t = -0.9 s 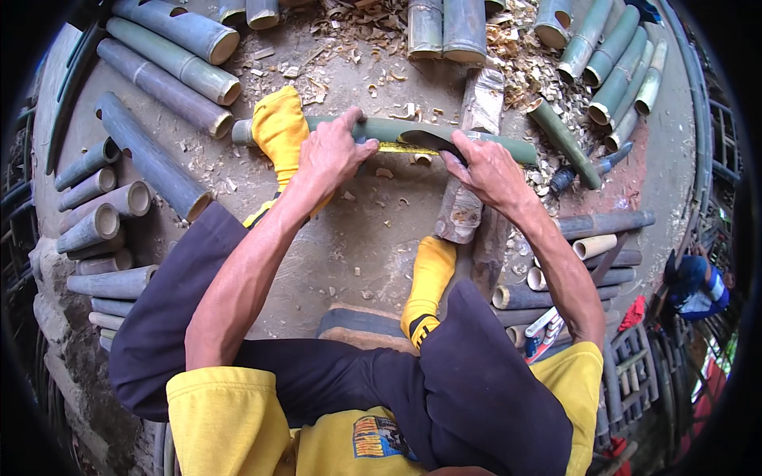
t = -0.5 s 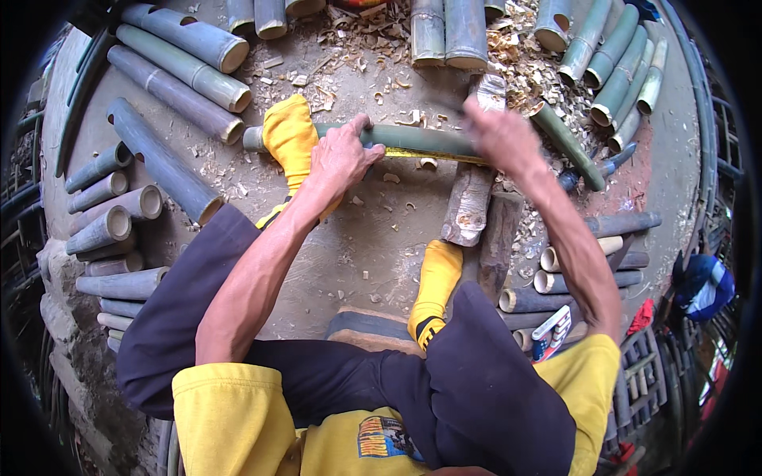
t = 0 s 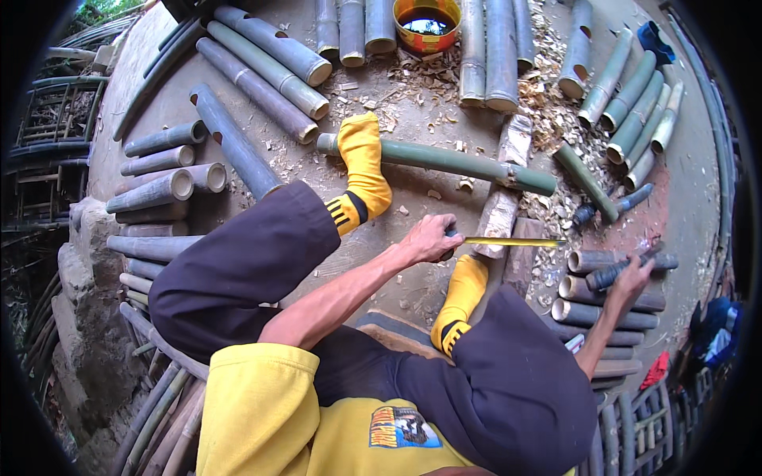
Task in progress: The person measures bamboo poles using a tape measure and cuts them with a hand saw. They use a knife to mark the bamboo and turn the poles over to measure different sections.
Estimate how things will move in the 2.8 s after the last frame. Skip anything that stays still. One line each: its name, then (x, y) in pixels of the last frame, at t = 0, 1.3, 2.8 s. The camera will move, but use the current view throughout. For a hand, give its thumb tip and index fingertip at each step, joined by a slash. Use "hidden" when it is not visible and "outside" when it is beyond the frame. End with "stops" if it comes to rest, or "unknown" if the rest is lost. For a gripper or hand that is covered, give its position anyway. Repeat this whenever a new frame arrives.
long green bamboo pole: (436, 159) (523, 171) (537, 185)
tape measure with yellow blade: (449, 238) (391, 231) (391, 231)
dark-handled knife: (621, 269) (625, 227) hidden
hand saw with white handle: (579, 342) (579, 342) (603, 336)
left hand: (461, 239)/(447, 235) (484, 182)/(494, 156) (513, 191)/(528, 168)
right hand: (637, 257)/(645, 254) (533, 249)/(547, 233) (561, 362)/(579, 357)

